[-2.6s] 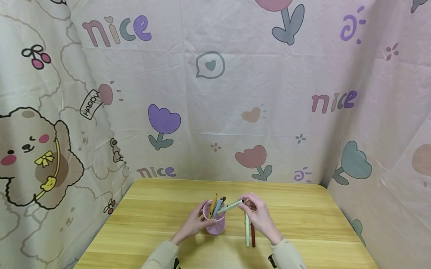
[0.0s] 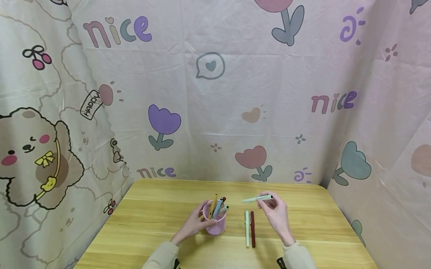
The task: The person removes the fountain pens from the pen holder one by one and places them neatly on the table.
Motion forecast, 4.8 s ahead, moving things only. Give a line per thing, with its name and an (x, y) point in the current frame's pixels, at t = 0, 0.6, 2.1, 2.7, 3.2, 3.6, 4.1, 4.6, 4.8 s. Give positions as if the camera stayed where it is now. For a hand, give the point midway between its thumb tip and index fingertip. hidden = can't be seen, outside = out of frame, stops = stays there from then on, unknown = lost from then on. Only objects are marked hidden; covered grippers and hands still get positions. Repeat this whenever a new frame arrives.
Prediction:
pale green fountain pen: (258, 199) (263, 203) (264, 222) (262, 226) (262, 227) stops
right hand: (256, 201) (259, 198) (258, 218) (257, 222) (257, 223) (256, 225) stops

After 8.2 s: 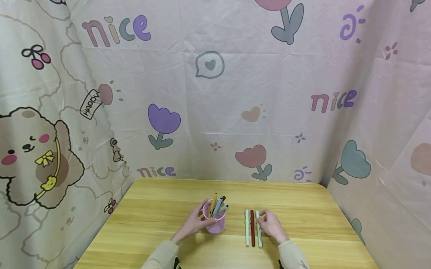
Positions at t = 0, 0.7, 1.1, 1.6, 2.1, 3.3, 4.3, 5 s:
pale green fountain pen: (222, 211) (222, 211) (222, 211) (222, 211) (222, 211) (222, 212) (223, 208) (229, 203)
right hand: (255, 220) (250, 214) (244, 212) (236, 212) (227, 212) (221, 210) (223, 206) (230, 201)

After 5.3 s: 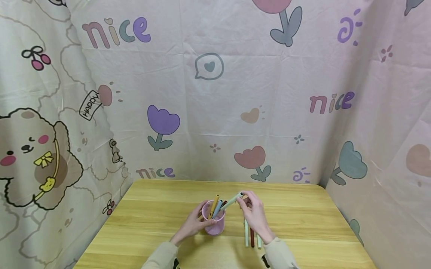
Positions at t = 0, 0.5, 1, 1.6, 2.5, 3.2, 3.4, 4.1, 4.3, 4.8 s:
pale green fountain pen: (231, 202) (238, 196) (248, 191) (258, 192) (268, 205) (272, 214) (272, 217) (270, 222) (270, 223) (268, 226)
right hand: (233, 199) (241, 195) (253, 190) (261, 190) (264, 197) (265, 205) (265, 207) (266, 214) (266, 215) (264, 219)

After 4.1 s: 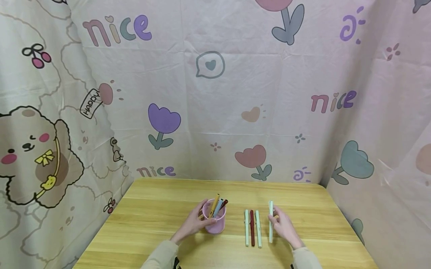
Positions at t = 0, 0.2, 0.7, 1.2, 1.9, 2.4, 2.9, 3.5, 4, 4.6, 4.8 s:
pale green fountain pen: (271, 221) (271, 223) (269, 225) (267, 227) (267, 228) stops
right hand: (266, 214) (266, 214) (265, 218) (263, 221) (261, 225) stops

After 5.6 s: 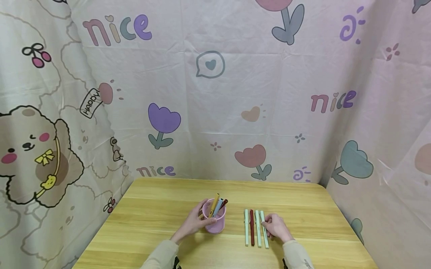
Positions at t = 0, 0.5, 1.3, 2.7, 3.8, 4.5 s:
right hand: (260, 227) (260, 226) (258, 219) (227, 205) (216, 204) (216, 205)

